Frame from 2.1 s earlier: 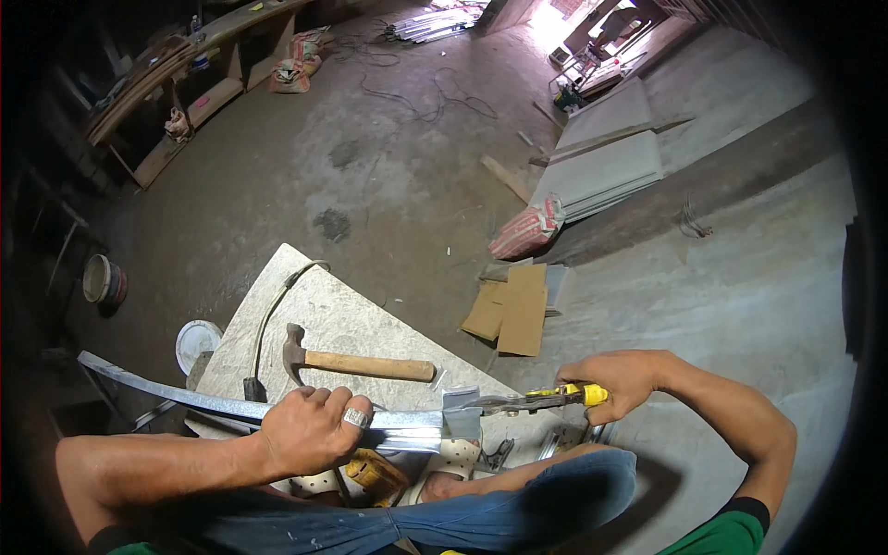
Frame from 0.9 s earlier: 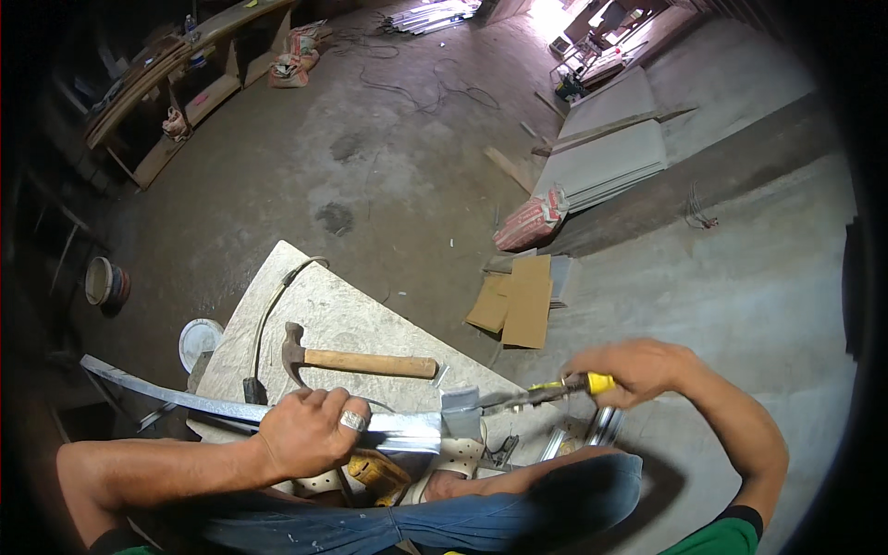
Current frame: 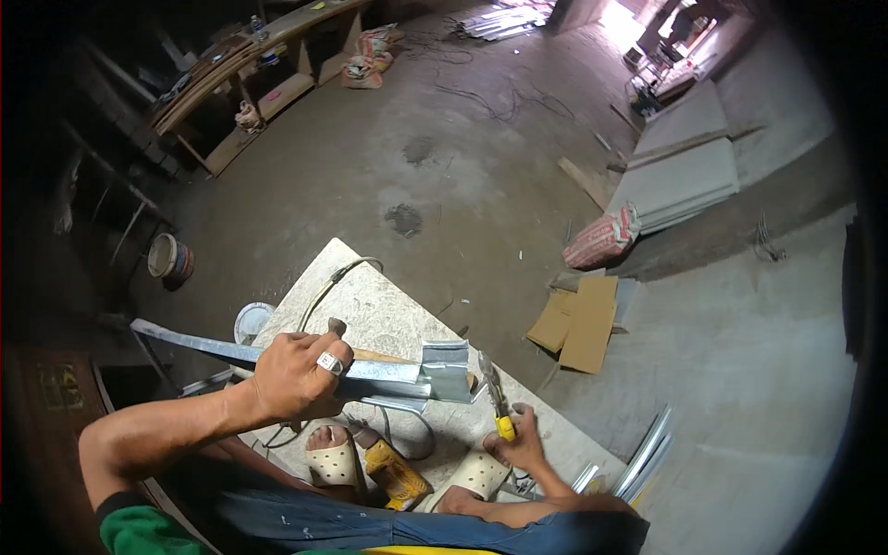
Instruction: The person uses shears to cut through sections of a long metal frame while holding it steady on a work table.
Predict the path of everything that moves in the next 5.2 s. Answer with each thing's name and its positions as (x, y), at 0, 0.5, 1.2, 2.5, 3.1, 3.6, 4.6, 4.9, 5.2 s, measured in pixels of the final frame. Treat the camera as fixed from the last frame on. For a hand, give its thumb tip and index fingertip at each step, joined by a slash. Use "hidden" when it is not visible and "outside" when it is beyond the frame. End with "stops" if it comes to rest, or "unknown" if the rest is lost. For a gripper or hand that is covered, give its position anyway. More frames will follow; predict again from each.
long silver metal frame: (253, 358) (267, 371) (273, 375) (285, 370) stops
yellow-handled metal shears: (499, 408) (550, 428) (558, 415) (584, 409) (573, 425) (579, 426) (572, 424) stops
left hand: (337, 389)/(340, 359) (351, 402)/(356, 377) (361, 404)/(367, 377) (366, 399)/(376, 371) (369, 404)/(383, 370) (370, 403)/(389, 366) stops
right hand: (493, 435)/(506, 420) (564, 468)/(547, 434) (599, 452)/(560, 408) (629, 441)/(608, 386) (597, 465)/(585, 422) (613, 468)/(591, 419) (606, 468)/(588, 420) (608, 462)/(587, 416) (605, 460)/(590, 426)

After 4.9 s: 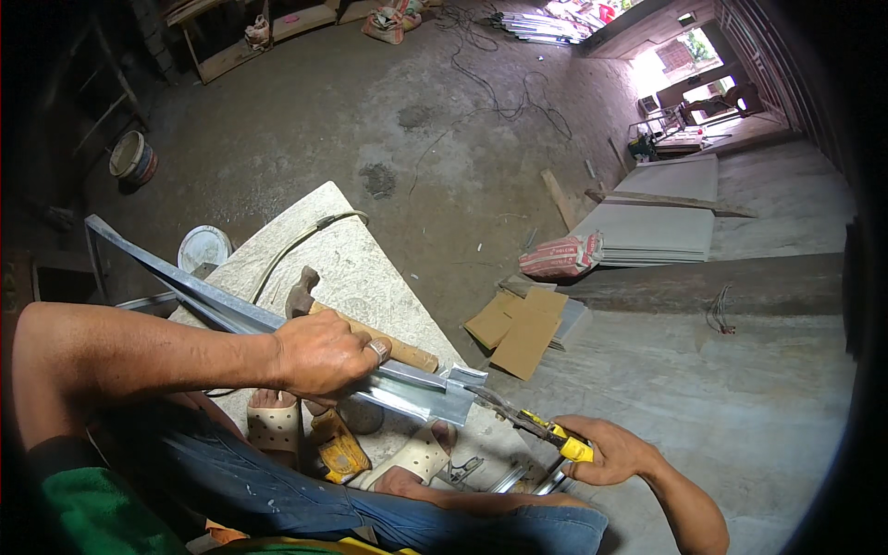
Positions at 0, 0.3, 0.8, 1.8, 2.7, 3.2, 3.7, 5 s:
long silver metal frame: (259, 322) (260, 323) (260, 322) (257, 331) (255, 338) (252, 333) (253, 333) (260, 250)
yellow-handled metal shears: (538, 426) (541, 425) (542, 421) (535, 427) (531, 431) (530, 422) (535, 428) (407, 400)
left hand: (349, 370)/(373, 340) (350, 370)/(372, 341) (349, 369)/(376, 339) (347, 387)/(370, 353) (341, 391)/(370, 358) (339, 386)/(368, 353) (345, 384)/(367, 358) (354, 287)/(364, 260)
right hand: (568, 468)/(551, 423) (568, 466)/(553, 432) (565, 462)/(565, 433) (561, 460)/(556, 435) (560, 461)/(554, 438) (552, 447)/(551, 425) (568, 465)/(541, 433) (415, 431)/(426, 417)

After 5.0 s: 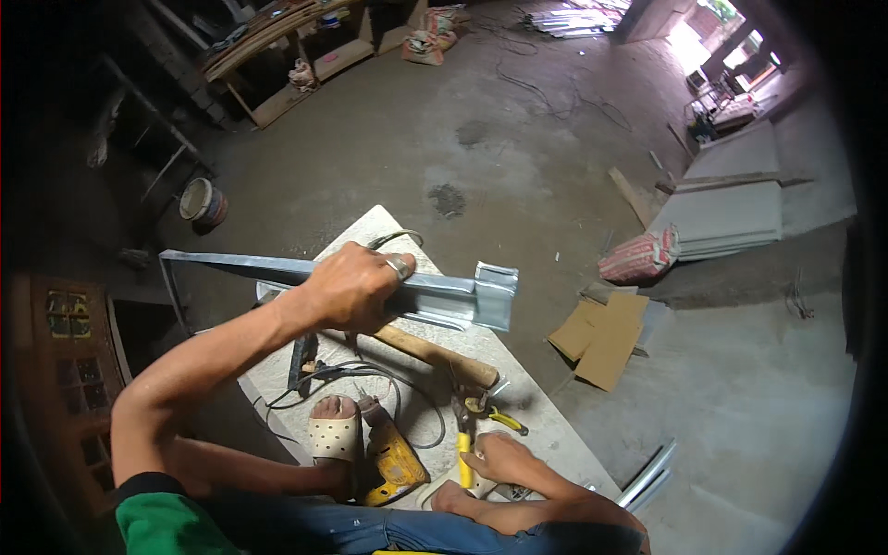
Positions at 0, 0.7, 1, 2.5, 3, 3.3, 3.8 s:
long silver metal frame: (298, 272) (298, 294) (335, 281) (373, 226) (404, 242) (400, 233) (379, 232)
left hand: (390, 301)/(396, 274) (422, 308)/(437, 285) (341, 299)/(304, 291) (365, 224)/(403, 225) (405, 256)/(418, 257) (404, 228)/(406, 251) (387, 215)/(385, 236)
right hand: (467, 445)/(482, 431) (499, 312)/(503, 302) (553, 283)/(556, 266) (598, 443)/(595, 432) (515, 417)/(527, 397) (499, 424)/(528, 385) (482, 435)/(489, 406)

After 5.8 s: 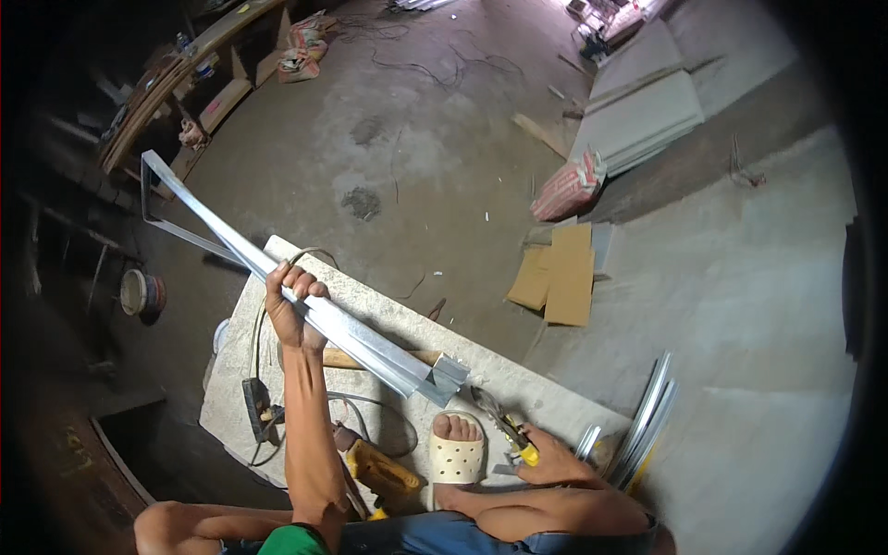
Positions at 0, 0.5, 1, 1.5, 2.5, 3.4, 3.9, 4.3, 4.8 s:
long silver metal frame: (269, 269) (277, 273) (275, 276) (275, 282) (289, 269) (295, 272) stops
yellow-handled metal shears: (509, 427) (508, 442) (512, 443) (503, 435) (536, 412) (515, 425) (507, 421) stops
left hand: (278, 259)/(280, 280) (285, 276)/(286, 291) (285, 278)/(288, 290) (284, 283)/(286, 296) (308, 265)/(309, 282) (317, 268)/(319, 283) (321, 270)/(323, 286) stops
right hand: (520, 458)/(522, 426) (517, 485)/(505, 446) (524, 487)/(513, 446) (522, 479)/(510, 442) (553, 452)/(569, 404) (537, 469)/(537, 421) (533, 461)/(536, 407) (537, 464)/(531, 412) (544, 460)/(533, 427)

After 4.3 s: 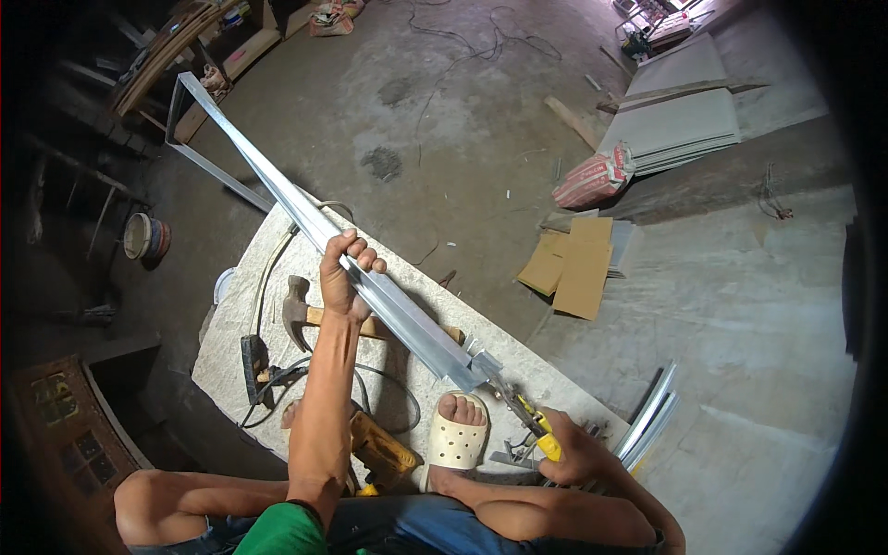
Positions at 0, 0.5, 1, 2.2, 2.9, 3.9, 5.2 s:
long silver metal frame: (316, 228) (318, 229) (315, 225) hidden (313, 230) (303, 223) (294, 228)
yellow-handled metal shears: (529, 415) (532, 417) (546, 389) (534, 406) (534, 410) (519, 417) (505, 414)
right hand: (540, 459)/(542, 405) (548, 456)/(543, 421) (558, 424)/(569, 378) (553, 447)/(550, 403) (543, 444)/(547, 422) (520, 453)/(522, 421) (515, 454)/(511, 413)

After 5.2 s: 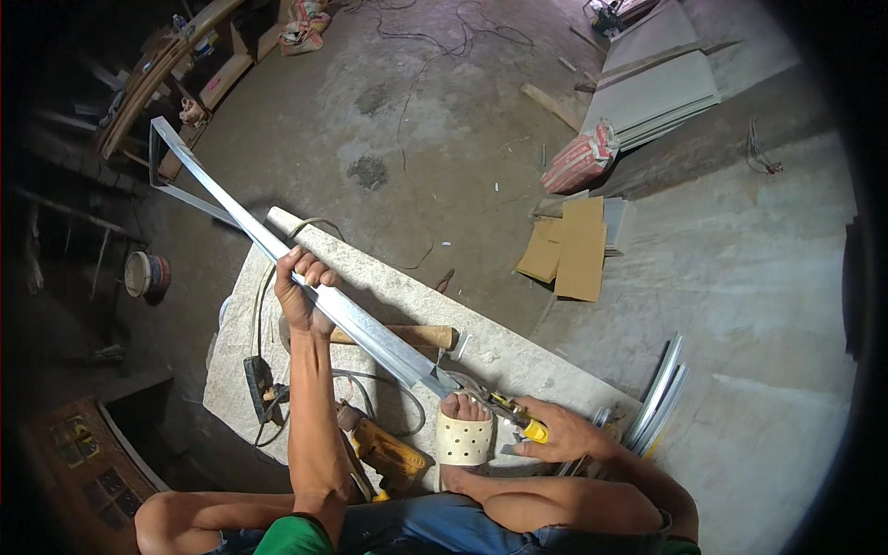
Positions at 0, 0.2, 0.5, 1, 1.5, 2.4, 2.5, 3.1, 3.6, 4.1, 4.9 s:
long silver metal frame: (276, 250) (275, 250) (274, 248) (277, 247) (283, 247) (308, 258) (307, 261) (296, 251) (286, 253) (280, 259) (287, 251)
yellow-handled metal shears: (505, 407) (509, 407) (508, 407) (504, 410) (495, 411) (520, 383) (514, 382) (534, 385) (514, 399) stops
left hand: (291, 247)/(291, 265) (290, 249)/(291, 265) (290, 247)/(292, 264) (293, 247)/(294, 264) (302, 248)/(303, 264) (340, 262)/(340, 280) (336, 264)/(336, 280) (310, 261)/(314, 262) (300, 261)/(303, 266) (290, 263)/(295, 269) (301, 259)/(307, 261)
right hand: (519, 446)/(512, 405) (523, 446)/(515, 403) (522, 447)/(515, 406) (513, 448)/(506, 406) (513, 443)/(513, 406) (529, 411)/(540, 386) (529, 410)/(540, 383) (540, 420)/(552, 377) (508, 412)/(531, 366) (459, 376)/(461, 374) (457, 372)/(463, 377)

